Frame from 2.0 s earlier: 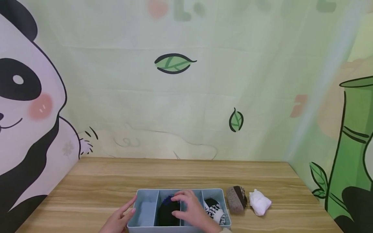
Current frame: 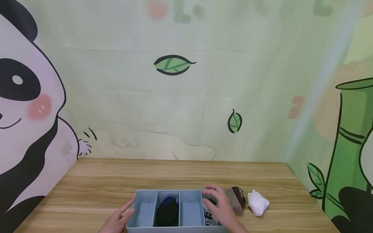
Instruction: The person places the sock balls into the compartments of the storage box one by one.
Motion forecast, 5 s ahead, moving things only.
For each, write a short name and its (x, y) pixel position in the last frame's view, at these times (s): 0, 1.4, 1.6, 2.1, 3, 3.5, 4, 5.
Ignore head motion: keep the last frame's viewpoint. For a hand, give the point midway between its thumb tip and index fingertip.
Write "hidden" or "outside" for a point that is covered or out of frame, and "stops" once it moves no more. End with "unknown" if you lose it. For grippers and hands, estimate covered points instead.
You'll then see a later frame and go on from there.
right hand: (199, 189) (217, 186) (217, 185) (220, 185) (224, 188) (222, 190) (222, 193) (219, 192)

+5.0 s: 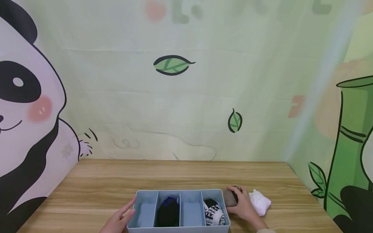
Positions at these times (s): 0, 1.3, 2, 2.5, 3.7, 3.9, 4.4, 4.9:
brown sock ball: (233, 197) (239, 188) (237, 184) (231, 183) (217, 184) (214, 184) (207, 186) (202, 187)
right hand: (220, 192) (227, 181) (224, 176) (219, 176) (206, 177) (204, 177) (197, 179) (192, 180)

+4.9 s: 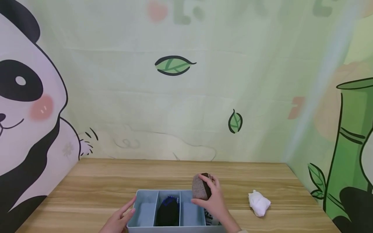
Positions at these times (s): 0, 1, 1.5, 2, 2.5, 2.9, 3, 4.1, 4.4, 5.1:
brown sock ball: (202, 187) (190, 188) (186, 189) (181, 190) (175, 191) (170, 193) (169, 194) (154, 199) (149, 202) (143, 208)
right hand: (192, 180) (183, 181) (179, 182) (175, 183) (171, 184) (166, 185) (165, 185) (150, 191) (146, 194) (140, 200)

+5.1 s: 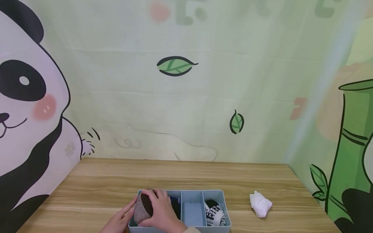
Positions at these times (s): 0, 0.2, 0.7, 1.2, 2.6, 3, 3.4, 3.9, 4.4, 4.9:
right hand: (141, 200) (141, 201) (148, 198) (160, 197) (204, 185) (215, 185) (226, 184) (238, 189) (245, 191) (247, 194)

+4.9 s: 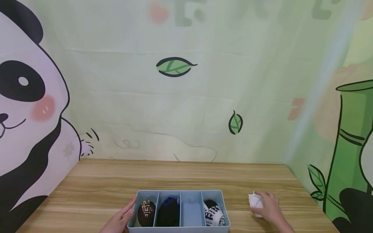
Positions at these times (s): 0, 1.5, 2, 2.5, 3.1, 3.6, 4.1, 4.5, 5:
white sock ball: (256, 203) (256, 199) (250, 194) (241, 190) (227, 191) (215, 193) (204, 198) (198, 203) (194, 206)
right hand: (245, 194) (245, 191) (239, 186) (231, 183) (218, 184) (205, 188) (195, 193) (190, 196) (187, 200)

